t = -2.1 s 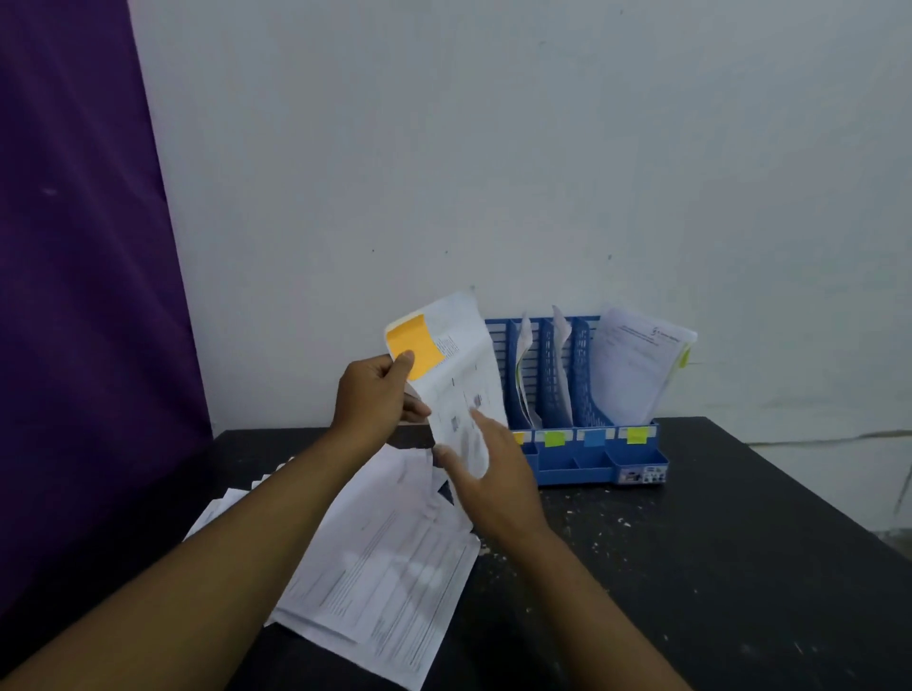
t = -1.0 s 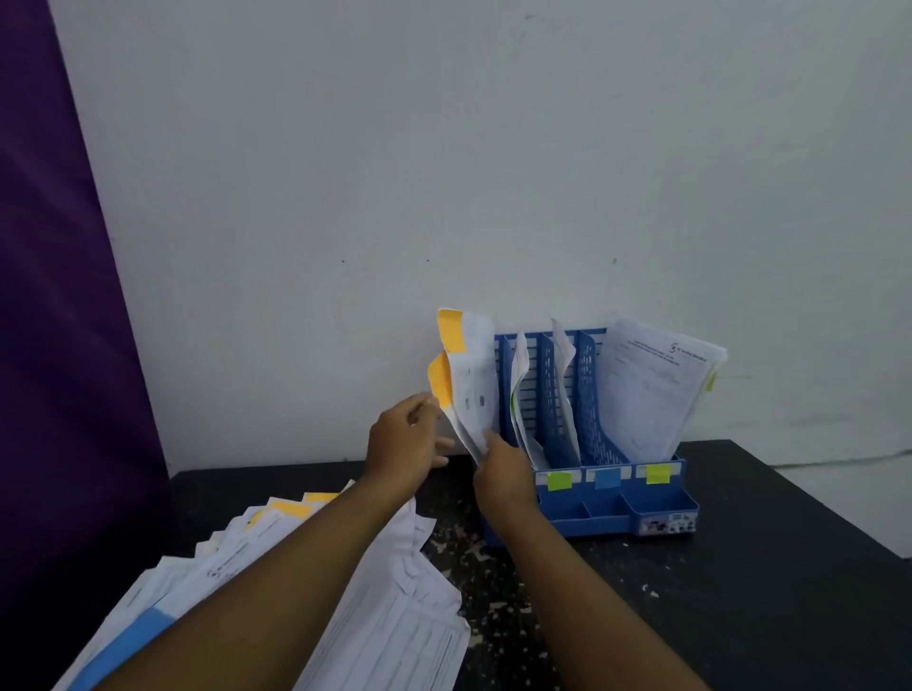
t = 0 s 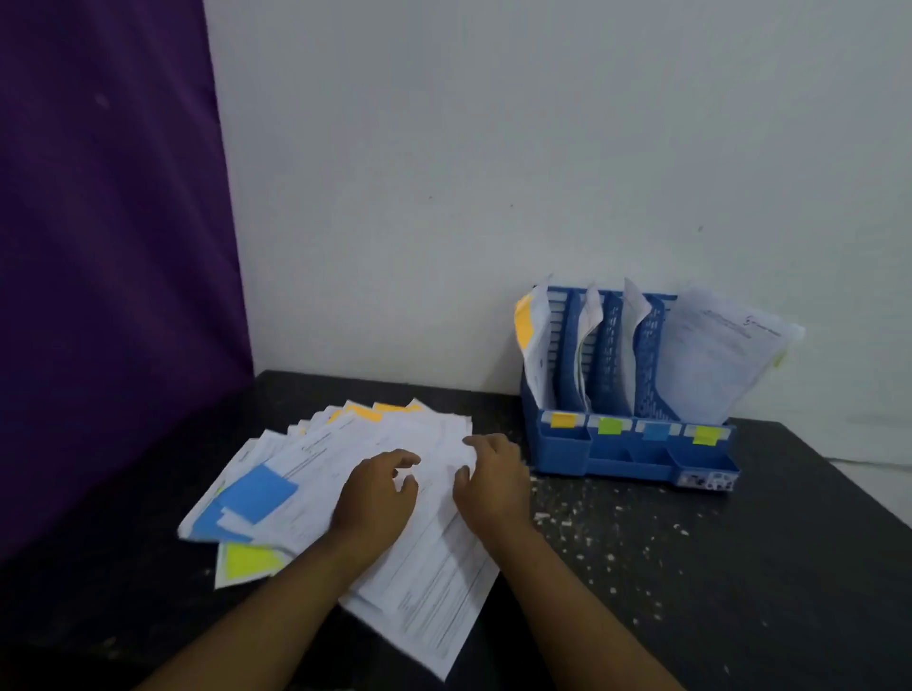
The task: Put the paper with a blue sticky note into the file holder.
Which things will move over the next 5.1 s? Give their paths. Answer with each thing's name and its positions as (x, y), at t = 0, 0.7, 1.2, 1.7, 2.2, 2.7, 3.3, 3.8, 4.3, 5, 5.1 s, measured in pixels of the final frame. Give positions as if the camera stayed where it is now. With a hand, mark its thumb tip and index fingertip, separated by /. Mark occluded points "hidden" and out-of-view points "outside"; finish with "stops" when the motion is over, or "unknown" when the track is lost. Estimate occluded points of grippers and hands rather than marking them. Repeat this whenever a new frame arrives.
white letterhead form with blue sticky note: (335, 492) (335, 492) (347, 517) (354, 537) (349, 566) (430, 555) (563, 532) (683, 348) (683, 328) (638, 345) (635, 346)
left hand: (411, 472)/(416, 456) (251, 504)/(220, 499) (264, 519)/(225, 508) (255, 512)/(243, 516) (238, 497)/(244, 494) (359, 463)/(349, 496) (496, 399)/(484, 433) (630, 300)/(643, 320) (680, 255)/(700, 276) (594, 366)/(589, 350) (578, 376)/(579, 363)
right hand: (465, 466)/(467, 437) (390, 542)/(401, 514) (414, 543)/(404, 533) (439, 534)/(428, 523) (430, 525)/(436, 489) (495, 481)/(484, 488) (606, 459)/(631, 440) (667, 445)/(668, 406) (671, 385)/(665, 371) (639, 407)/(639, 405) (636, 409)/(647, 393)

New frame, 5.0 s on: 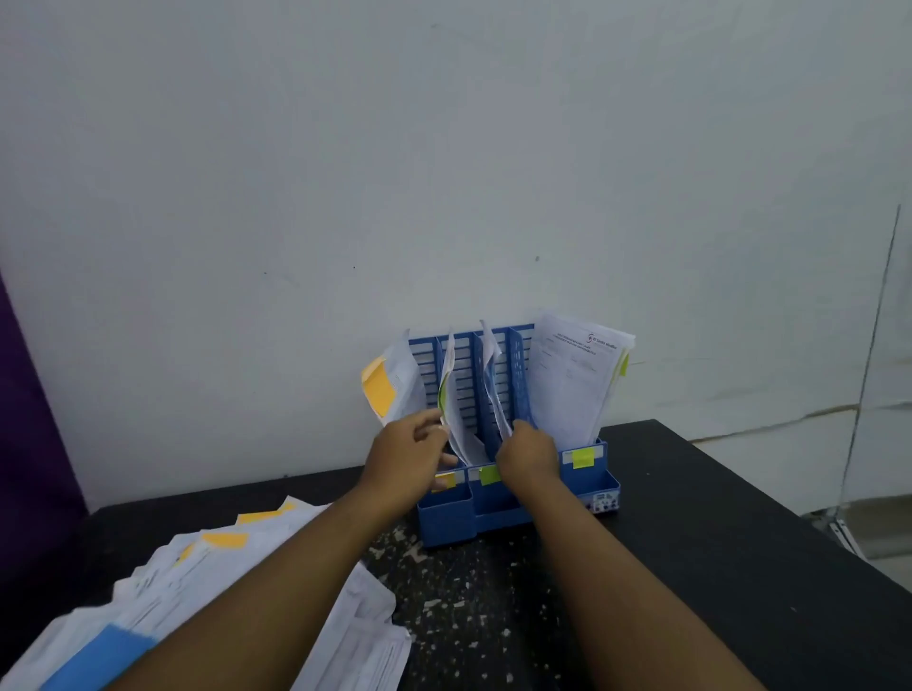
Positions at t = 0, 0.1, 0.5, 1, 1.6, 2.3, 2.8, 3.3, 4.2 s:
creased white paper with blue sticky note: (228, 606) (228, 606) (228, 606) (228, 606) (234, 640) (201, 655) (243, 640) (261, 547) (418, 475)
left hand: (442, 423)/(439, 405) (428, 438)/(431, 422) (309, 594)/(323, 579) outside outside outside (61, 659)/(65, 647) (87, 587)/(107, 585) (331, 434)/(345, 480)
right hand: (513, 445)/(515, 442) (509, 450)/(518, 429) (376, 572)/(370, 552) outside/(258, 673) outside/(256, 689) (265, 667)/(288, 593) (315, 583)/(313, 582) (354, 533)/(345, 537) (456, 522)/(496, 476)

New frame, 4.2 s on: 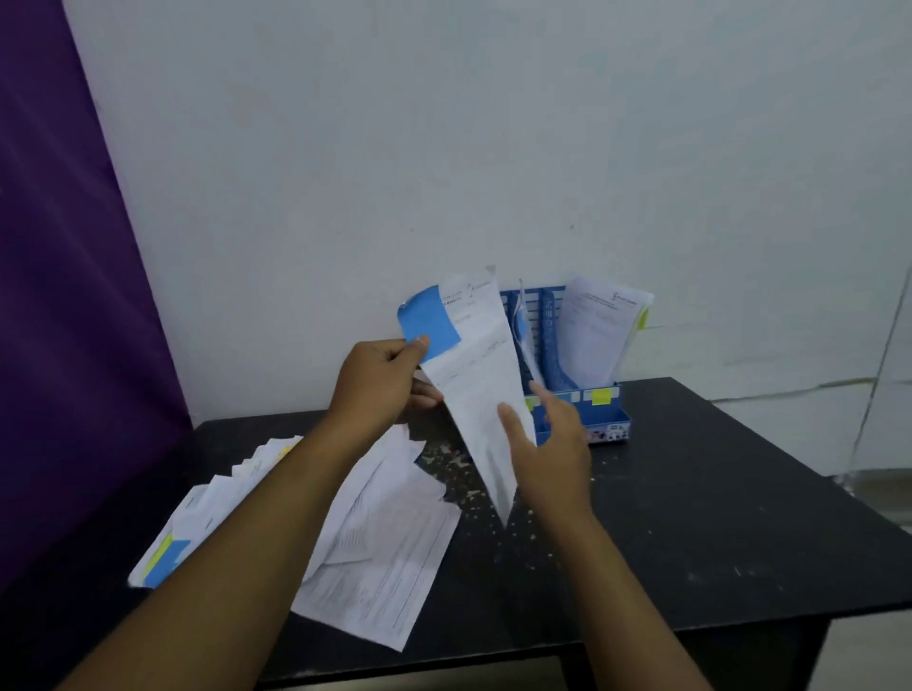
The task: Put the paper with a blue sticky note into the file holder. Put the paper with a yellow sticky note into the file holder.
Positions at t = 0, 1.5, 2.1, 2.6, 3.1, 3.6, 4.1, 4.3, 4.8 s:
creased white paper with blue sticky note: (475, 382) (528, 314) (528, 336) stops
white paper with emblem and yellow sticky note: hidden (299, 494) (299, 494) (299, 494) (299, 494) (299, 494) (320, 500) (336, 502) (358, 440)
left hand: (424, 337)/(430, 370) (511, 335)/(501, 325) (491, 357)/(490, 346) (375, 482)/(382, 468) (243, 540)/(218, 522) (268, 537)/(226, 525) (274, 537)/(230, 517) (269, 537)/(235, 522) (262, 519)/(245, 509)
right hand: (505, 405)/(533, 382) (546, 377)/(536, 371) (541, 382)/(544, 367) (416, 468)/(410, 445) (339, 529)/(345, 507) (342, 510)/(345, 502) (367, 510)/(368, 493) (391, 503)/(388, 490) (415, 438)/(412, 445)

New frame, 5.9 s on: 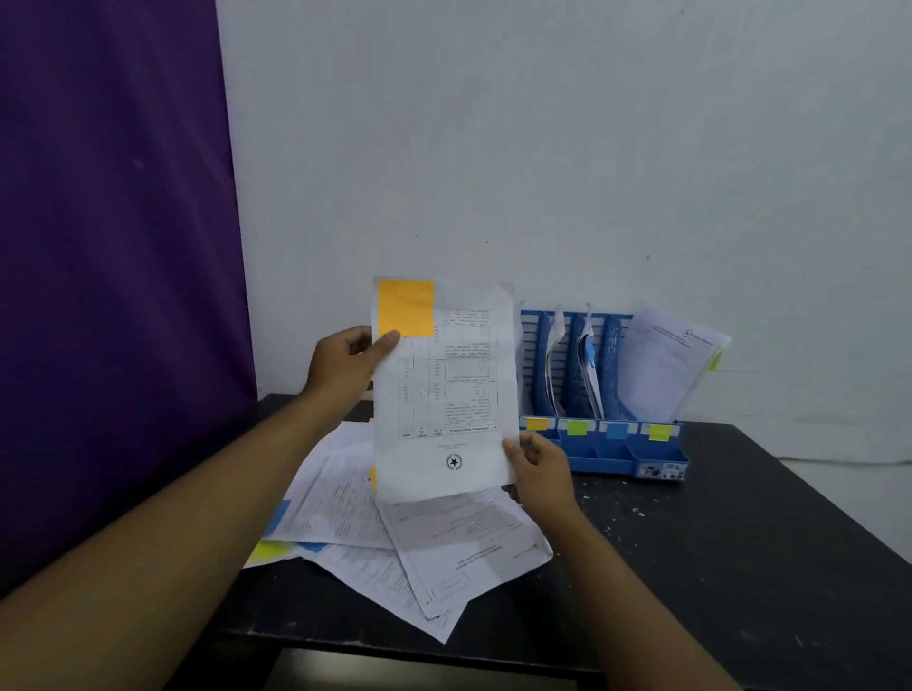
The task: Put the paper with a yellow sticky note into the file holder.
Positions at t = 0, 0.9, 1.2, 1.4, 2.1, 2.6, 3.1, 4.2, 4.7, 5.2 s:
white paper with emblem and yellow sticky note: (446, 389) (494, 341) (508, 329) (517, 316) (513, 350) (512, 360) (512, 360) hidden hidden hidden
white form with blue stripe and yellow sticky note: (453, 530) (453, 530) (453, 530) (453, 530) (453, 530) (453, 530) (446, 534) (452, 422) (453, 414) (502, 369)
left hand: (394, 332)/(389, 359) (454, 273)/(457, 304) (473, 271)/(479, 299) (482, 267)/(491, 295) (500, 300)/(481, 291) (403, 448)/(407, 439) (410, 525)/(386, 492) (402, 363)/(405, 362) (401, 348)/(406, 355) (441, 302)/(444, 317)
right hand: (509, 439)/(502, 444) (494, 386)/(510, 373) (487, 378)/(510, 361) (510, 370)/(515, 361) (510, 395)/(517, 383) (492, 468)/(489, 449) (491, 506)/(507, 477) (521, 419)/(516, 418) (522, 410)/(517, 412) (511, 404)/(538, 384)

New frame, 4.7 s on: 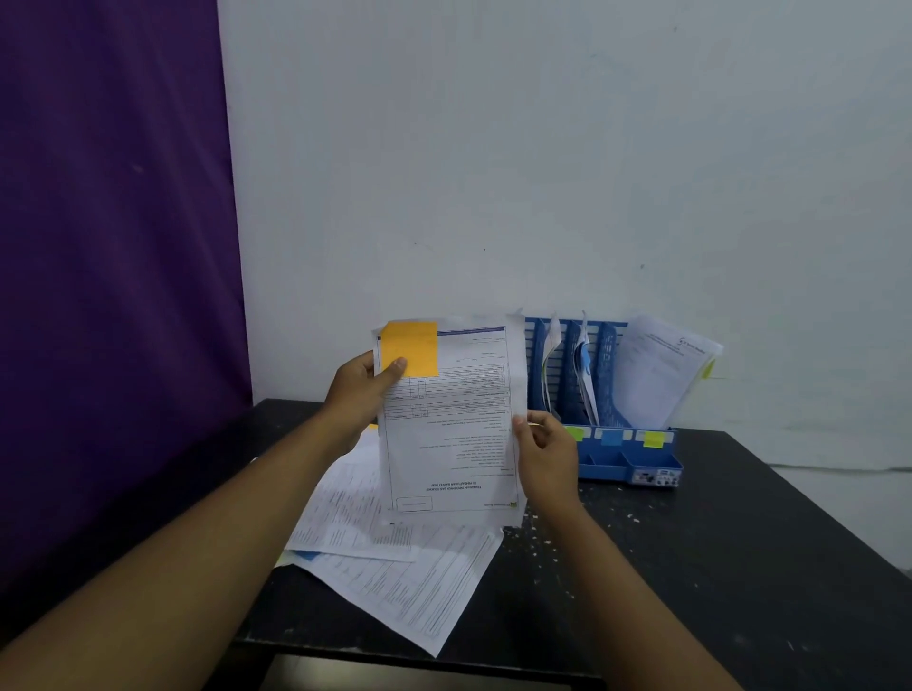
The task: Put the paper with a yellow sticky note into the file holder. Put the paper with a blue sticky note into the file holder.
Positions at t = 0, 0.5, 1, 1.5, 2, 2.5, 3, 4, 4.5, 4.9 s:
white form with blue stripe and yellow sticky note: (452, 420) (500, 376) (508, 329) (512, 327) (511, 345) (513, 350) (512, 364) stops
densely printed form with blue sticky note: (346, 506) (346, 506) (346, 506) (346, 506) (346, 506) (346, 506) (346, 506) (328, 514) (349, 523) (370, 584)
left hand: (401, 354)/(405, 362) (440, 310)/(444, 325) (459, 284)/(471, 303) (490, 276)/(504, 295) (498, 309)/(497, 308) (448, 395)/(445, 384) (341, 522)/(349, 504) (244, 517)/(227, 514) (275, 503)/(276, 505) (300, 509)/(295, 502)
right hand: (520, 416)/(515, 418) (509, 410)/(536, 391) (489, 389)/(509, 364) (515, 384)/(520, 371) (515, 400)/(523, 375) (511, 367)/(511, 361) (422, 466)/(419, 444) (392, 530)/(384, 524) (396, 535)/(390, 507) (412, 512)/(413, 506)

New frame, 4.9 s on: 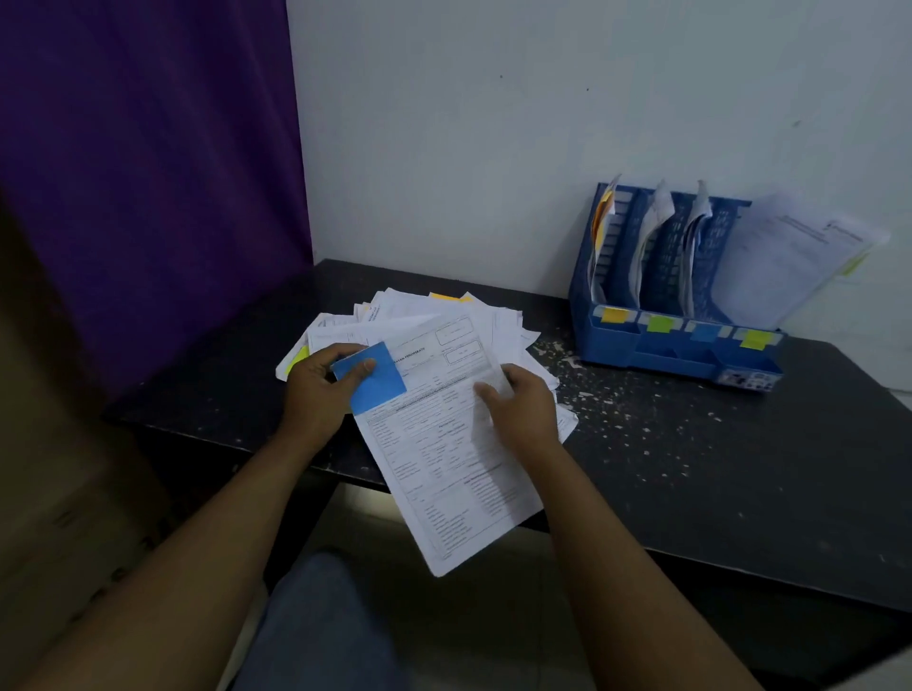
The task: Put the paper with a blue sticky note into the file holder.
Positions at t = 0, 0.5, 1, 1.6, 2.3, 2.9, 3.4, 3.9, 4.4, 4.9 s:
densely printed form with blue sticky note: (446, 439) (492, 376) (554, 387) (723, 266) (735, 213) (716, 240) (707, 245) stops
left hand: (373, 363)/(367, 355) (425, 342)/(427, 370) (477, 290)/(487, 303) (660, 207)/(667, 233) (725, 173)/(730, 200) (718, 226)/(709, 208) (578, 322)/(592, 314) (400, 398)/(405, 378) (381, 375)/(370, 370) (375, 363)/(381, 362)
right hand: (484, 380)/(485, 375) (566, 347)/(555, 349) (641, 349)/(641, 347) (688, 330)/(719, 313) (736, 296)/(721, 278) (700, 305)/(691, 307) (627, 338)/(645, 310) (480, 403)/(488, 376) (485, 403)/(505, 380) (501, 394)/(536, 365)

